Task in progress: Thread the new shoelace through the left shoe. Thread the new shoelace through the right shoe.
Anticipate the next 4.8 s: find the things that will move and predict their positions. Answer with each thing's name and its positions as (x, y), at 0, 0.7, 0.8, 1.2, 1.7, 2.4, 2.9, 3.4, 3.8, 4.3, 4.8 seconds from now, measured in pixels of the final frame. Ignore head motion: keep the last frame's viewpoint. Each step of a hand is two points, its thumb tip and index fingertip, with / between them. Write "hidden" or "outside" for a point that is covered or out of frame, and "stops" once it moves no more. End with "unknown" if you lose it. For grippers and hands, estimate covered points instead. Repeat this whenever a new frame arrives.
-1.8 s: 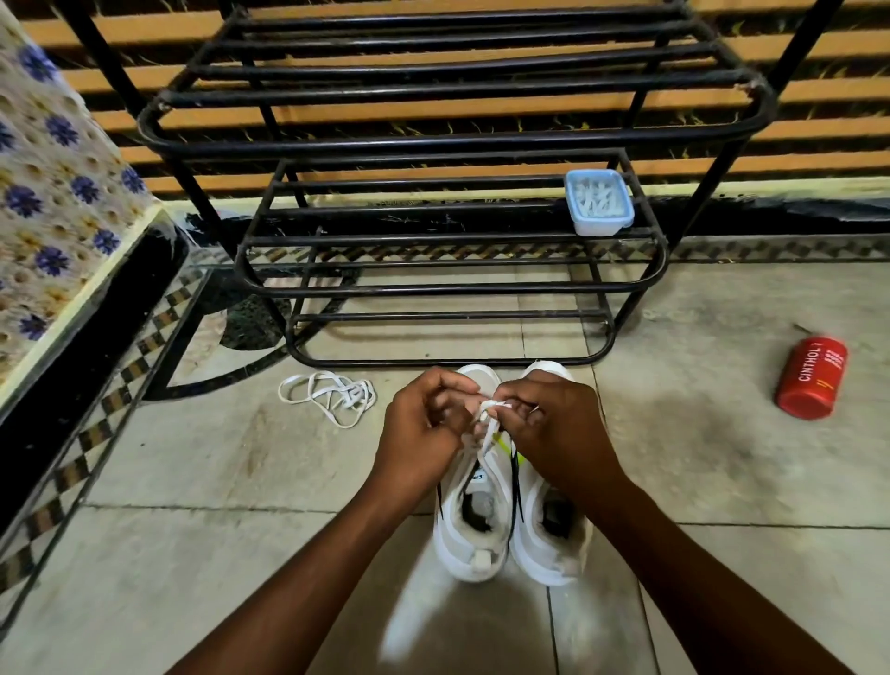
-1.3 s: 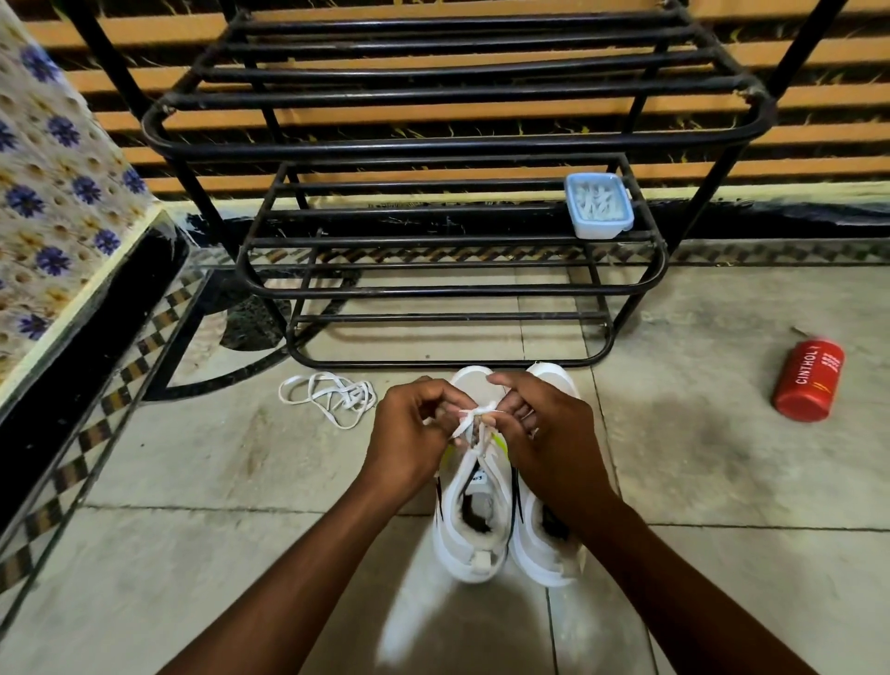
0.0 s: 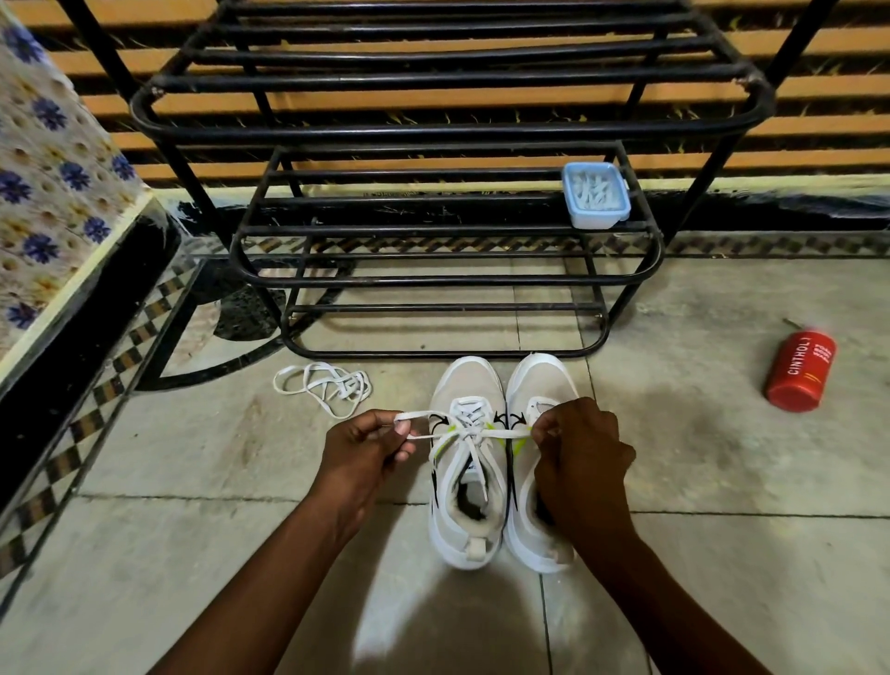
white sneaker with neon stripes: (467, 466) (467, 466) (467, 466) (467, 466) (467, 466) (467, 466) (452, 464) (427, 465) stops
white shoelace: (469, 431) (471, 438) (470, 438) (471, 439) (472, 438) (467, 433) (443, 432) (415, 435) (405, 440) (419, 446) (419, 446)
left hand: (408, 429)/(409, 425) (391, 440)/(398, 438) (391, 442)/(397, 438) (385, 439)/(387, 435) (381, 440)/(385, 436) (433, 451)/(422, 436) (444, 471)/(424, 443) (424, 480)/(403, 452) (409, 478)/(401, 446) (323, 406)/(329, 403) (308, 387)/(305, 382)
right hand: (550, 448)/(536, 437) (580, 441)/(572, 435) (579, 445)/(571, 427) (576, 438)/(564, 442) (590, 451)/(580, 441) (556, 445)/(553, 437) (464, 465)/(482, 462) (446, 466)/(456, 468) (432, 463)/(441, 460) (407, 432)/(426, 426) (419, 480)/(425, 443)

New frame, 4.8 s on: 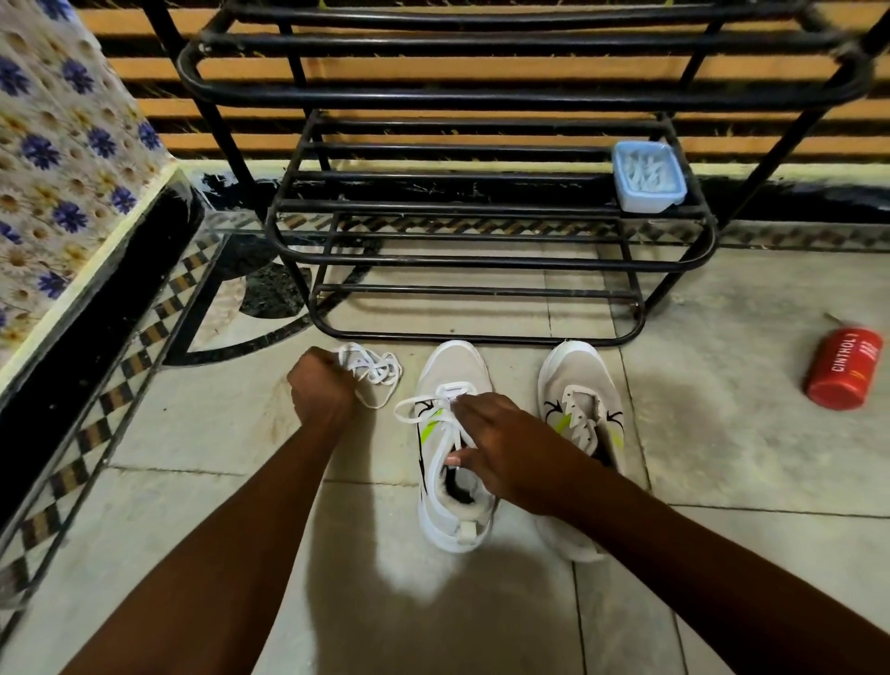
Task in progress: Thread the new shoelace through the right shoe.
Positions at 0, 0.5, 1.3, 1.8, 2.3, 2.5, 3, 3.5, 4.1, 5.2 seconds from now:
white shoelace: (367, 369) (414, 360) (407, 353) (410, 427) (465, 426) (481, 418) (534, 509) (521, 456) (488, 480) (512, 566)
left hand: (338, 367)/(334, 362) (420, 330)/(420, 328) (355, 363)/(359, 365) (402, 440)/(402, 384) (470, 463)/(473, 412) (391, 426)/(398, 432) (492, 464)/(497, 467) (437, 442)/(442, 450) (430, 428)/(431, 432) (505, 501)/(501, 495)
right hand: (456, 464)/(461, 428) (441, 366)/(440, 300) (493, 326)/(492, 342) (456, 389)/(446, 390) (498, 389)/(490, 391) (564, 402)/(557, 412) (577, 497)/(578, 478) (564, 459)/(571, 502) (539, 522)/(547, 514) (482, 544)/(485, 512)

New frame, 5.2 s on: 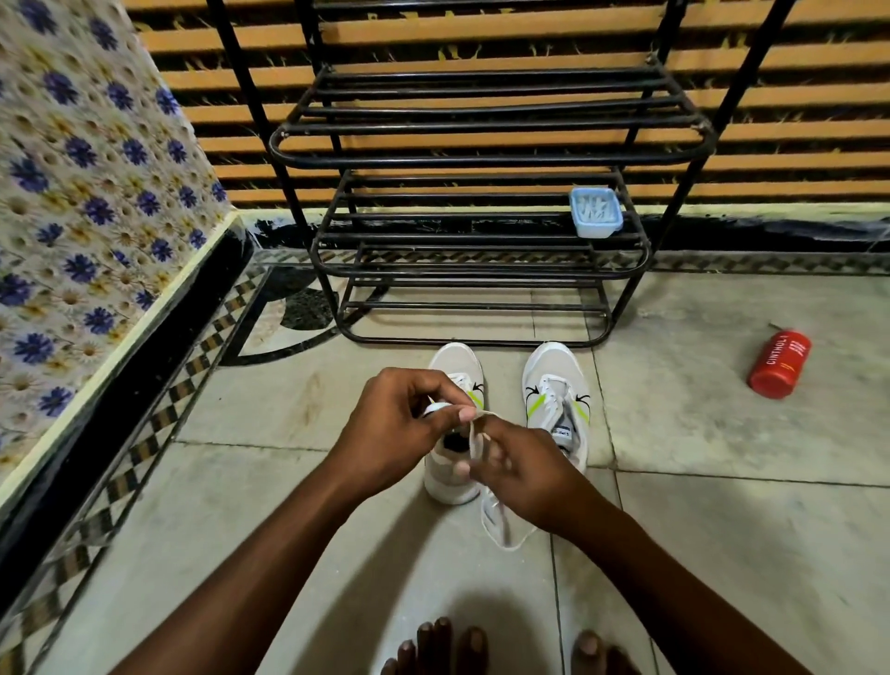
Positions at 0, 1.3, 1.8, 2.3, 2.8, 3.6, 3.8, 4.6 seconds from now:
white sneaker with neon stripes: (556, 418) (556, 418) (556, 418) (556, 418) (556, 418) (562, 425) (562, 425) (560, 439)
white shoelace: (484, 466) (485, 495) (486, 512) (479, 510) (476, 519) (489, 507) (489, 509) (485, 514)
left hand: (474, 408)/(473, 408) (480, 435)/(493, 426) (487, 439)/(489, 431) (489, 438)/(489, 438) (499, 419)/(498, 423) (539, 383)/(553, 387) (548, 387)/(558, 391) (542, 395)/(544, 390)
right hand: (465, 461)/(468, 444) (491, 561)/(491, 521) (501, 551)/(494, 502) (487, 548)/(503, 526) (506, 525)/(486, 513) (571, 420)/(583, 420) (562, 409)/(579, 412) (578, 422)/(572, 406)

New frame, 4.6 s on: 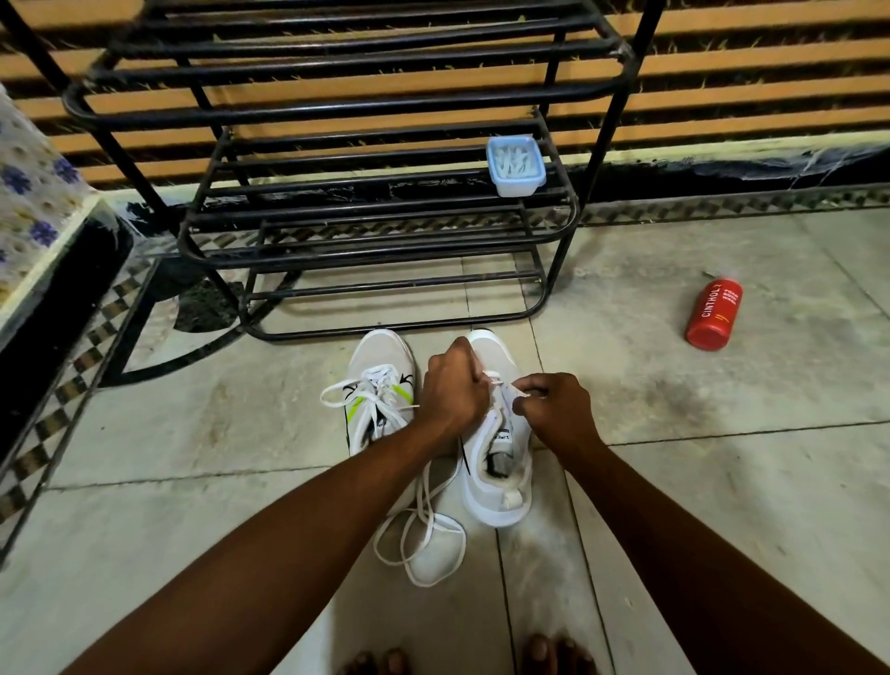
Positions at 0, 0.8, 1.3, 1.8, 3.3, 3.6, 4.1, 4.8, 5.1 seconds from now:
white shoelace: (423, 522) (423, 522) (424, 524) (427, 530) (427, 525) (429, 529) (469, 442) (442, 501) (443, 505)
left hand: (477, 381)/(477, 375) (482, 382)/(483, 373) (480, 383)/(488, 375) (479, 394)/(493, 382) (470, 399)/(492, 384) (472, 399)/(490, 386) (482, 399)/(490, 384) stops
right hand: (517, 406)/(510, 389) (516, 409)/(511, 383) (515, 410)/(509, 388) (505, 406)/(510, 392) (512, 390)/(505, 387) (507, 382)/(509, 381) (634, 299)/(640, 283) (531, 354)/(527, 342) (511, 383)/(518, 377)

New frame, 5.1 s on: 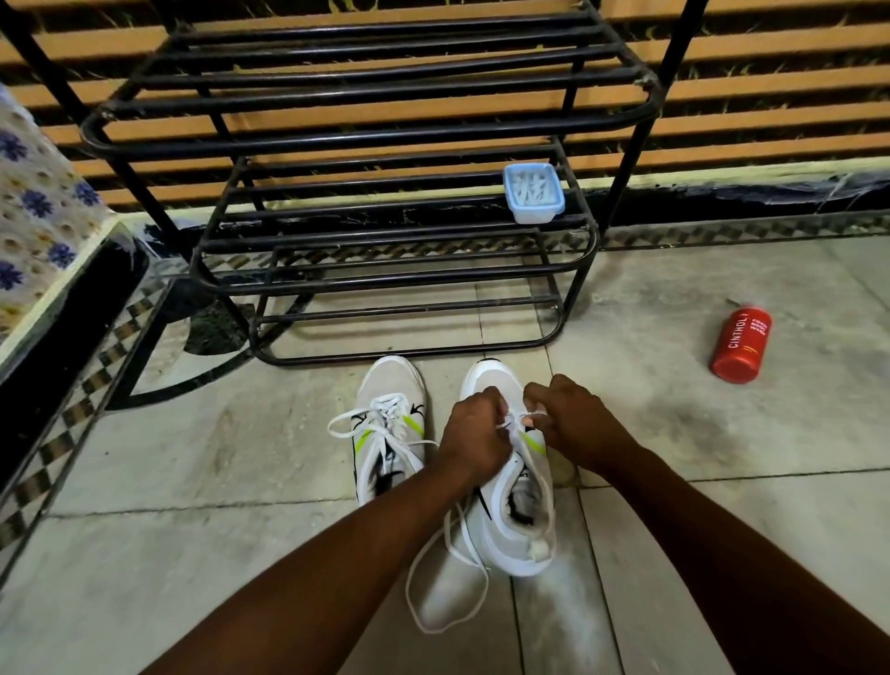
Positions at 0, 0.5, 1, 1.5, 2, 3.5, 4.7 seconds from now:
white shoelace: (453, 546) (515, 418) (533, 413) (510, 382) (490, 342) (475, 372) (471, 396)
left hand: (497, 432)/(504, 416) (499, 436)/(505, 419) (496, 425)/(508, 421) (492, 372)/(493, 368) (449, 350)/(448, 359) (445, 358)/(448, 359) (453, 371)/(455, 376)
right hand: (526, 415)/(534, 409) (612, 385)/(607, 372) (621, 407)/(641, 401) (518, 394)/(511, 369) (521, 342)/(521, 360) (489, 364)/(484, 368) (483, 377)/(478, 363)

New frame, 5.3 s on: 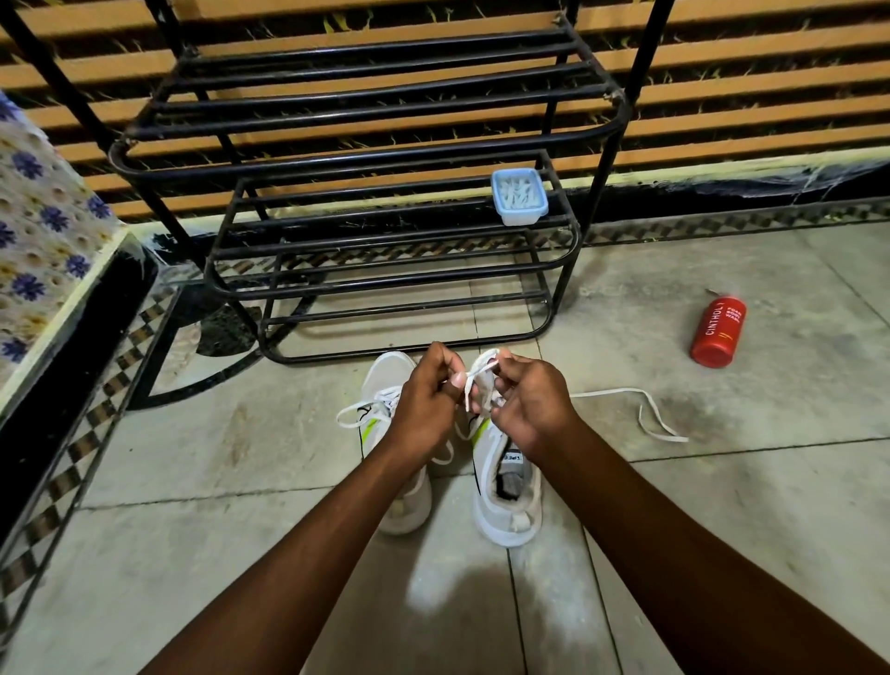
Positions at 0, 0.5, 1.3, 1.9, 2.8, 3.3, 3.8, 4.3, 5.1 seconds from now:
white shoelace: (477, 376) (492, 383) (477, 369) (474, 349) (510, 344) (526, 365) (603, 392) (592, 393) (585, 393)
left hand: (458, 376)/(459, 379) (461, 389)/(467, 390) (444, 338)/(447, 336) (343, 366)/(346, 375) (461, 341)/(474, 351) (489, 359)/(498, 350) (517, 437)/(492, 408) (496, 431)/(482, 420) (485, 423)/(482, 419)
right hand: (495, 355)/(487, 365) (513, 348)/(512, 346) (479, 392)/(476, 390) (563, 330)/(558, 337) (547, 347)/(540, 351) (534, 372)/(521, 370) (520, 388)/(523, 398) (509, 399)/(502, 400) (498, 411)/(496, 400)

